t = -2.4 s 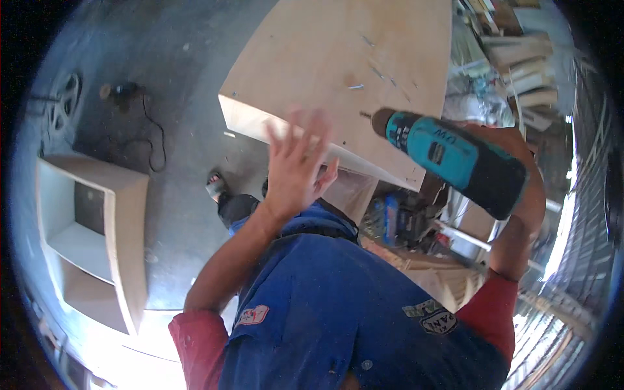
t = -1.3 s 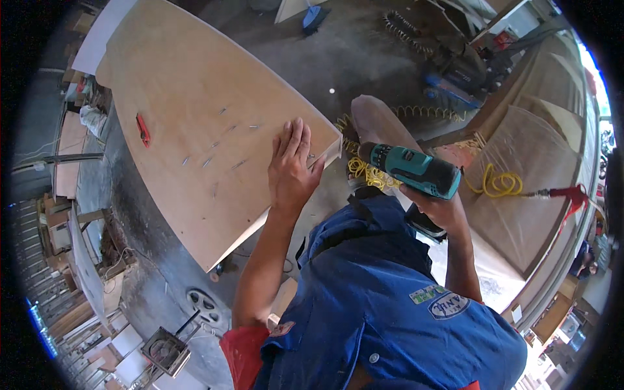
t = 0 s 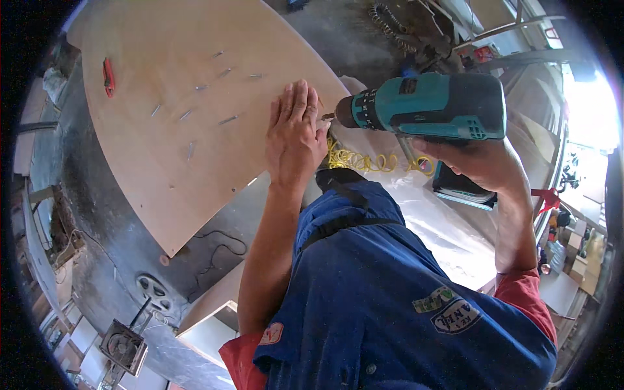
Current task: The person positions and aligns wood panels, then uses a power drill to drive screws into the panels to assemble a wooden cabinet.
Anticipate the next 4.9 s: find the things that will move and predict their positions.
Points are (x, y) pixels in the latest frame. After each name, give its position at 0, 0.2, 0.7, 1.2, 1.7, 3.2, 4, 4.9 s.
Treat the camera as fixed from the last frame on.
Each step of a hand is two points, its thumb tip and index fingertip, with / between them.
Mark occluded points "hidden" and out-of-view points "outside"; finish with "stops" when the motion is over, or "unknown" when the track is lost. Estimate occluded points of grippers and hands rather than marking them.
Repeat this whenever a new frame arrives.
teal cordless drill: (424, 107) (415, 110) (419, 108) (384, 78) (386, 79) (346, 76) (422, 96) (417, 94)
left hand: (321, 126)/(311, 89) (324, 123)/(313, 88) (325, 123)/(314, 88) (325, 121)/(313, 87) (342, 106)/(324, 79) (338, 105)/(349, 87) (346, 103)/(351, 89) (349, 98)/(350, 89)
right hand: (420, 143)/(416, 119) (410, 141)/(404, 110) (419, 143)/(415, 114) (401, 117)/(386, 72) (389, 114)/(374, 68) (434, 156)/(423, 122) (468, 138)/(454, 111) (460, 118)/(445, 85)

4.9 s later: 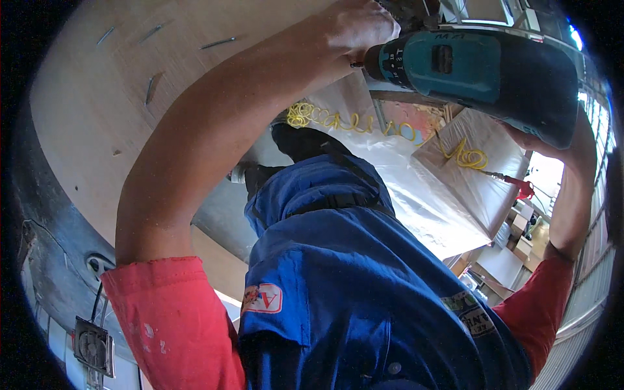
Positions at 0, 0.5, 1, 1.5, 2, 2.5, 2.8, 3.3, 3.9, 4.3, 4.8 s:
teal cordless drill: (468, 73) (464, 68) (512, 74) (460, 58) (419, 37) (357, 47) (371, 108) (406, 127) (74, 83) (78, 120) (131, 109)
left hand: (362, 49)/(366, 39) (382, 35)/(378, 30) (345, 54)/(366, 23) (297, 92)/(298, 54) (138, 222)/(104, 244) (138, 229)/(126, 216) (146, 231)/(131, 215) (173, 216)/(142, 203) (181, 196)/(141, 187) (144, 184)/(140, 154) (118, 171)/(126, 156)
right hand: (504, 112)/(502, 79) (494, 119)/(477, 56) (515, 118)/(520, 63) (475, 94)/(484, 49) (433, 65)/(436, 29) (326, 102)/(332, 83) (336, 142)/(337, 134) (367, 147)/(367, 115) (116, 147)/(113, 77) (100, 147)/(98, 93) (134, 170)/(129, 161)

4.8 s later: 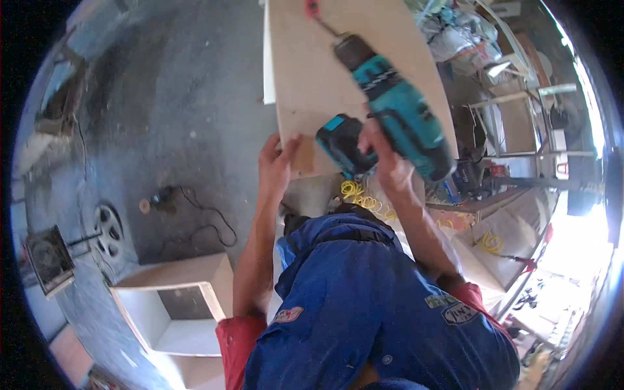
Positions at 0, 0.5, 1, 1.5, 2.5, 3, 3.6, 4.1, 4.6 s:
teal cordless drill: (398, 115) (432, 222) (444, 230) (427, 238) (338, 305) (342, 301) (333, 293) (353, 296) (333, 325)
silver screw: (404, 118) (404, 118) (398, 115) (388, 164) (299, 238) (302, 234) (318, 205) (336, 210) (361, 227)
left hand: (296, 138)/(295, 137) (339, 136)/(337, 123) (390, 116)/(390, 112) (381, 167)/(379, 161) (295, 231)/(303, 238) (296, 229)/(306, 242) (266, 176)/(272, 175) (287, 159)/(301, 148) (295, 163)/(320, 157)
right hand: (371, 136)/(361, 132) (424, 230)/(429, 216) (439, 241)/(440, 229) (420, 254)/(422, 234) (317, 306)/(321, 305) (324, 299)/(323, 302) (311, 293)/(319, 290) (329, 293)/(332, 293) (310, 316)/(318, 302)

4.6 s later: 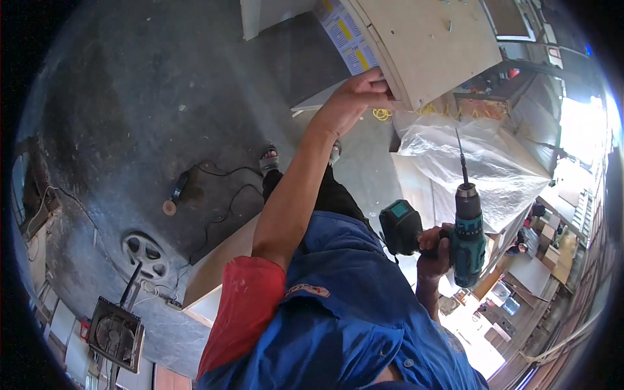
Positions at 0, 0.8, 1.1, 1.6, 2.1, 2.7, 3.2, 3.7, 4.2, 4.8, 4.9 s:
teal cordless drill: (466, 239) (422, 198) (422, 195) (422, 187) (422, 169) (413, 161) (412, 161) (396, 152) (401, 159) stops
silver screw: (458, 138) (385, 118) (387, 125) (400, 124) (399, 95) (393, 95) (391, 95) (386, 91) (387, 93) stops
left hand: (391, 88)/(401, 74) (359, 69)/(357, 70) (388, 127)/(397, 124) (401, 125)/(407, 123) (400, 96)/(404, 93) (395, 93)/(398, 95) (392, 93)/(396, 91) (385, 86)/(392, 83) (383, 87)/(392, 88) (385, 89)/(394, 93) (385, 91)/(394, 94)
right hand: (445, 239)/(442, 222) (402, 205)/(403, 202) (412, 203)/(415, 196) (404, 193)/(401, 193) (405, 174)/(400, 174) (399, 167)/(395, 170) (397, 167)/(392, 170) (376, 163)/(376, 153) (386, 166)/(383, 162) (382, 170)/(386, 161) (385, 169)/(387, 160)

